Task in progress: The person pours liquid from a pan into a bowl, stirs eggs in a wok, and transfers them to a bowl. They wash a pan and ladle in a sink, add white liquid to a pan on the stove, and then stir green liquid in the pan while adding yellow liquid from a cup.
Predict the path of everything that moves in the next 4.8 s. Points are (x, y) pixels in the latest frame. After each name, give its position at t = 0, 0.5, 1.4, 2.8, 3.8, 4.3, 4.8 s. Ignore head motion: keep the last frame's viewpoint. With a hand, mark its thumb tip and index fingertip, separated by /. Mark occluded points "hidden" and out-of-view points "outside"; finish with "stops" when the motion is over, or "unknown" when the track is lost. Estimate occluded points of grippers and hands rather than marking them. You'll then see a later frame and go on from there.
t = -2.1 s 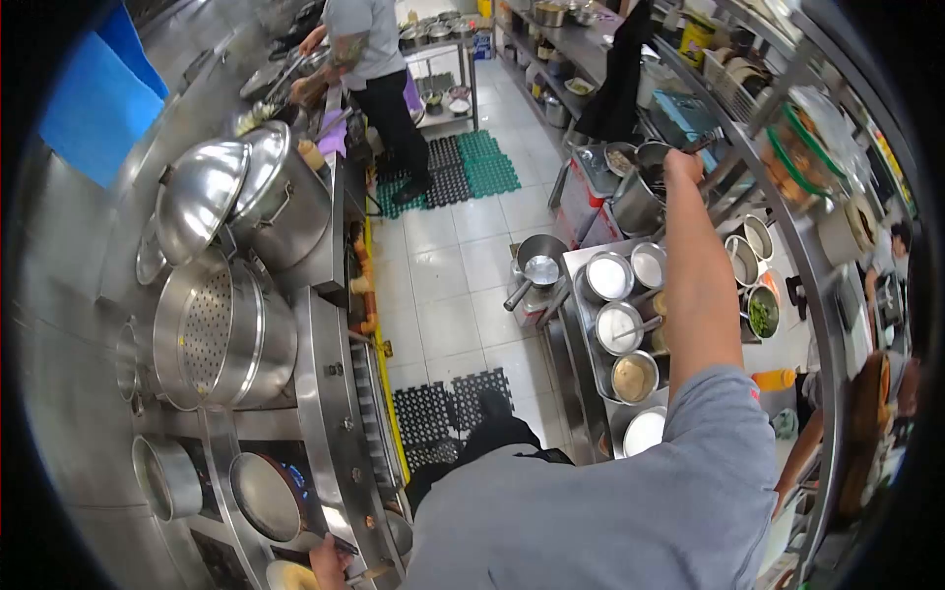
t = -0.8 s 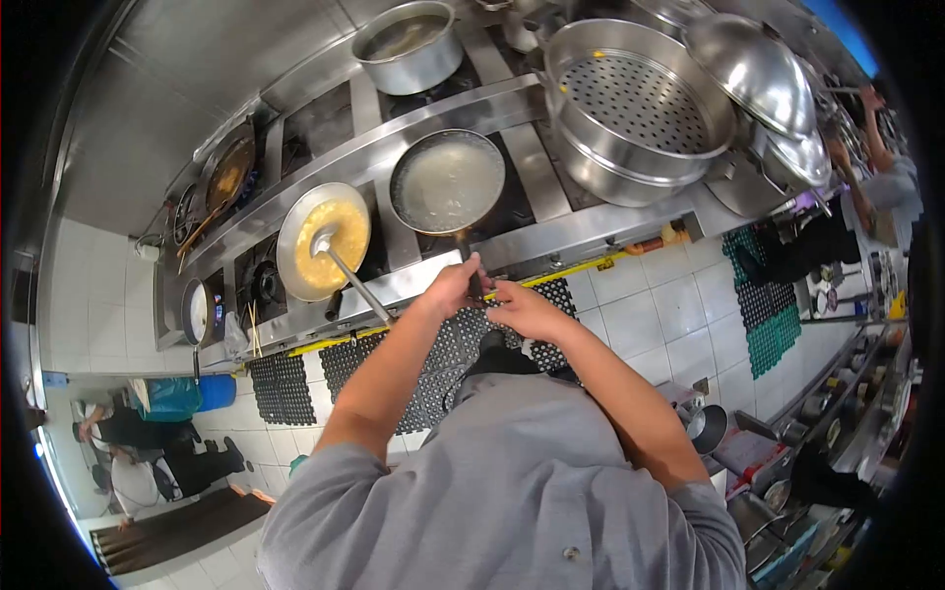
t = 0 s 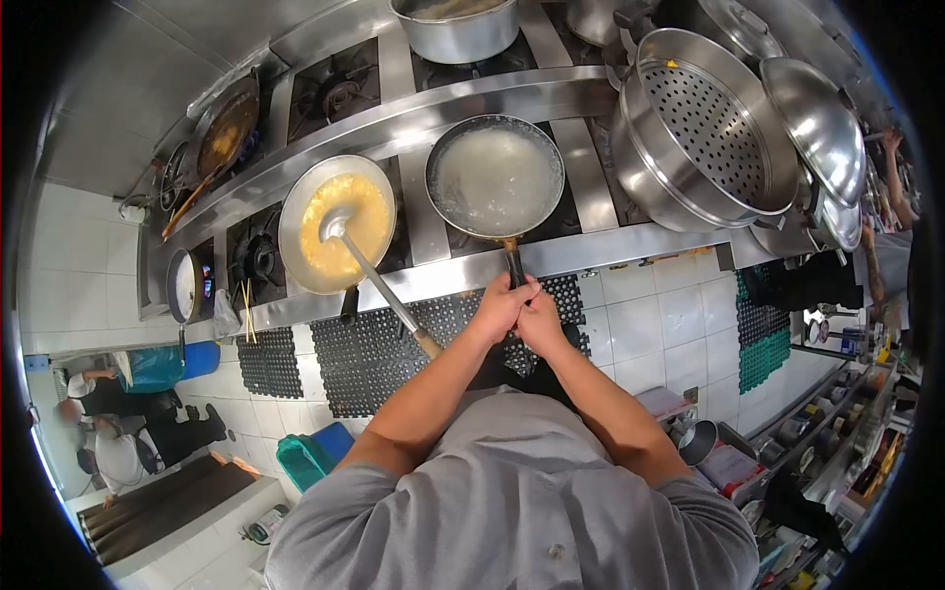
red frying pan with black handle: (495, 177) (507, 160) (668, 70) (688, 101) (764, 97) (785, 58) (140, 161)
left hand: (535, 287)/(534, 285) (562, 285)/(557, 285) (774, 233)/(765, 236) (773, 225)/(762, 233) (449, 293)/(463, 287) (451, 340)/(446, 332) (262, 410)/(269, 412)
right hand: (513, 297)/(512, 277) (534, 298)/(532, 278) (746, 250)/(735, 251) (759, 235)/(758, 241) (796, 246)/(790, 241) (767, 244)/(776, 259) (159, 368)/(158, 357)

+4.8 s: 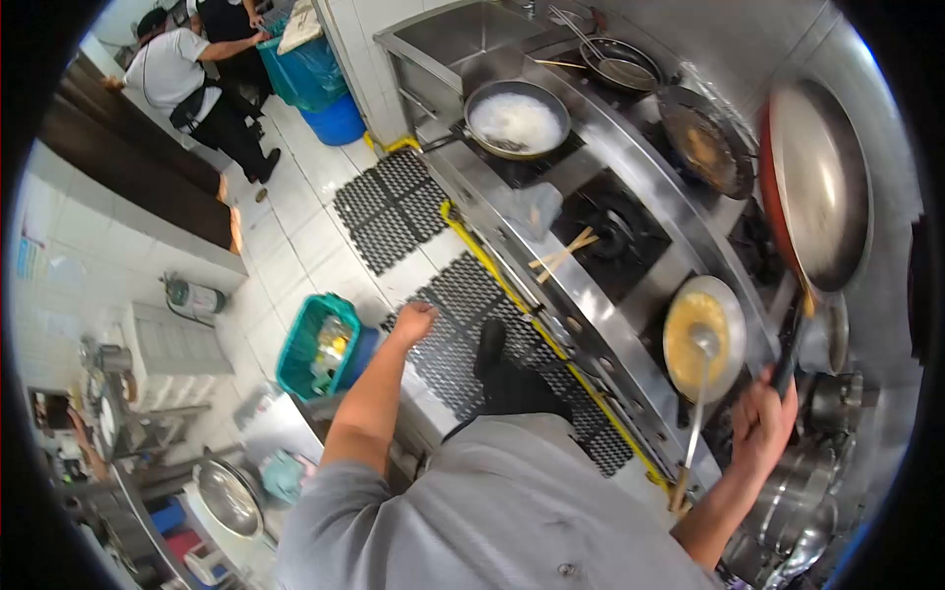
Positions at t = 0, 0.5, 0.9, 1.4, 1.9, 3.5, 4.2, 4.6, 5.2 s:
red frying pan with black handle: (815, 189) (459, 14) (473, 64) (477, 71) (477, 71) hidden hidden hidden hidden
long steel ladle with wooden grip: (697, 417) (697, 417) (697, 417) (697, 417) (697, 417) hidden (693, 406) (680, 408) (673, 367)
left hand: (436, 310)/(433, 317) (326, 338)/(324, 334) (311, 234)/(312, 241) (304, 194)/(304, 204) (362, 121)/(366, 128) unknown
right hand: (761, 384)/(766, 375) (437, 14)/(441, 16) (445, 50)/(446, 51) (429, 39)/(431, 51) (473, 125)/(485, 122) unknown

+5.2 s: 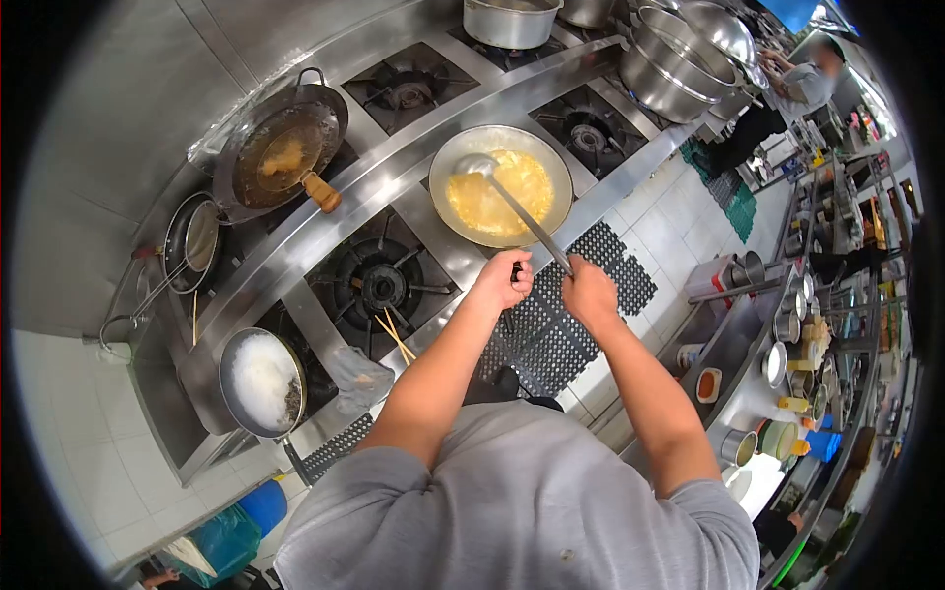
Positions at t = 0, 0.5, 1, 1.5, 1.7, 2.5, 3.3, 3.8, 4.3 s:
silver wok with black handle: (501, 186) (504, 190) (531, 222) (655, 309) (696, 345) (752, 458) (743, 503) (757, 486) (757, 491)
long steel ladle with wooden grip: (527, 220) (578, 231) (611, 293) (709, 418) (749, 453) (769, 526) (773, 586) outside outside
left hand: (527, 252)/(518, 259) (514, 264)/(508, 267) (516, 313)/(511, 316) (612, 385)/(606, 385) (649, 411)/(643, 412) (716, 475)/(714, 473) (709, 516)/(708, 514) (720, 503)/(720, 501) (722, 502)/(722, 499)
right hand: (571, 278)/(574, 268) (599, 296)/(604, 285) (605, 378)/(606, 378) (667, 459)/(655, 454) (689, 493)/(679, 487) (687, 544)/(682, 545) outside outside outside

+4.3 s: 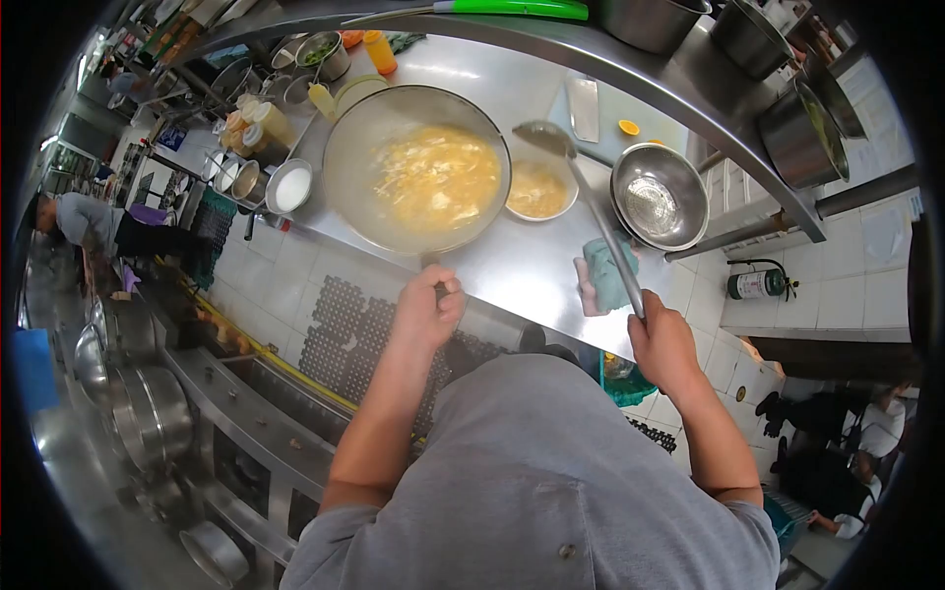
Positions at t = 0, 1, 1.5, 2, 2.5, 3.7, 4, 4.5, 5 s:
silver wok with black handle: (416, 170) (449, 153) (435, 136) (461, 125) (482, 126) (506, 130) (502, 128) (476, 103) (554, 375)
long steel ladle with wooden grip: (605, 229) (589, 233) (617, 242) (605, 238) (540, 215) (576, 220) (581, 273) (537, 273) (467, 427)
left hand: (447, 271)/(442, 276) (475, 256)/(470, 261) (451, 243)/(446, 248) (464, 231)/(460, 235) (479, 235)/(472, 237) (497, 250)/(492, 253) (483, 243)/(476, 245) (445, 203)/(432, 207) (430, 347)/(435, 351)
right hand: (637, 320)/(643, 308) (641, 280)/(613, 288) (648, 289)/(625, 291) (626, 314)/(621, 309) (594, 315)/(597, 274) (618, 318)/(627, 285) (611, 362)/(622, 329) (512, 376)/(532, 351) (408, 474)/(412, 463)

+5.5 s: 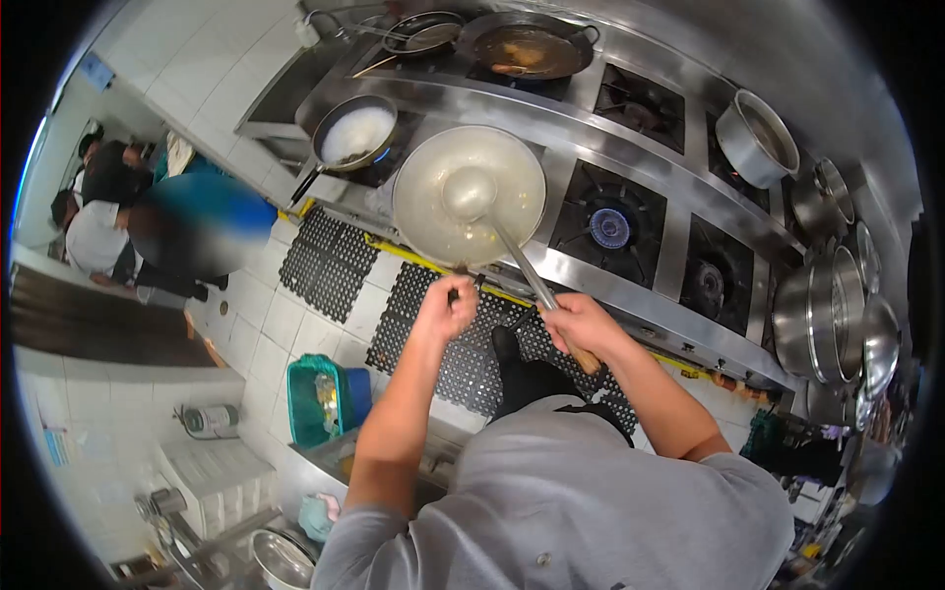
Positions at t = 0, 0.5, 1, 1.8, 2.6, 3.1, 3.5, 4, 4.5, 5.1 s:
silver wok with black handle: (468, 196) (484, 153) stops
long steel ladle with wooden grip: (523, 265) (509, 202) stops
wire spider strainer with wooden handle: (514, 63) (514, 63) (514, 63) (493, 44) (500, 42) (512, 40) (532, 45) (530, 7) (553, 5) (414, 34)
stainless steel mixing bowl: (283, 560) hidden hidden hidden (277, 556) (242, 463) (310, 111) (438, 14) (450, 16) (201, 233)
batch of golden fried balls: (523, 55) (523, 55) (523, 55) (513, 44) (504, 37) (507, 30) (523, 29) outside (491, 68) (294, 266)
left hand: (463, 279)/(458, 291) (460, 201)/(480, 219) (340, 277)/(341, 291) (316, 360)/(321, 367) (312, 550)/(315, 550) (278, 505)/(288, 505) (284, 183)/(291, 184) (416, 42)/(422, 44) (428, 44)/(435, 46) (239, 310)/(243, 303)
right hand: (544, 316)/(541, 319) (521, 236)/(519, 253) (521, 46)/(508, 73) (477, 34)/(470, 39) (497, 32)/(496, 36) (514, 39)/(509, 45) (542, 54)/(536, 58) (565, 35)/(562, 40) (558, 52)/(553, 52) (401, 37)/(399, 41)

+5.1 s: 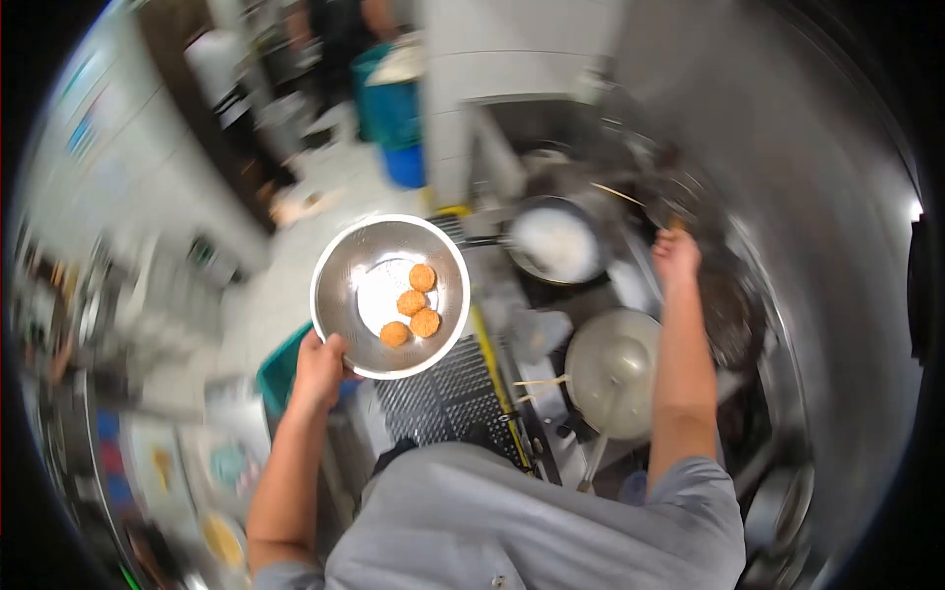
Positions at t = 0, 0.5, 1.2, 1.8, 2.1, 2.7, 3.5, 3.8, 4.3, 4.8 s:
red frying pan with black handle: (543, 161) (543, 161) (543, 161) (543, 161) (543, 161) (543, 161) (555, 153) (557, 128) (539, 97) (487, 133)
wire spider strainer with wooden handle: (676, 218) hidden hidden (648, 193) stops
stainless steel mixing bowl: (390, 296) (187, 470) (177, 433) hidden hidden hidden (180, 445) stops
batch of golden fried balls: (413, 308) (194, 469) hidden hidden hidden hidden hidden hidden hidden hidden
left hand: (346, 340)/(352, 328) (207, 502)/(210, 497) (200, 429)/(206, 437) (410, 188)/(406, 199) (538, 111)/(533, 116) (576, 110)/(586, 109) (524, 155)/(517, 154) (524, 132)/(516, 129) (490, 97)/(481, 93) (419, 111)/(412, 105)
right hand: (675, 231)/(670, 231) (429, 271)/(425, 274) (545, 442)/(537, 437) (453, 409)/(451, 416) (454, 366)/(443, 373) (383, 230)/(375, 235) (394, 215)/(389, 226) (392, 225)/(387, 236) (494, 126)/(500, 138) (458, 151)/(465, 163)

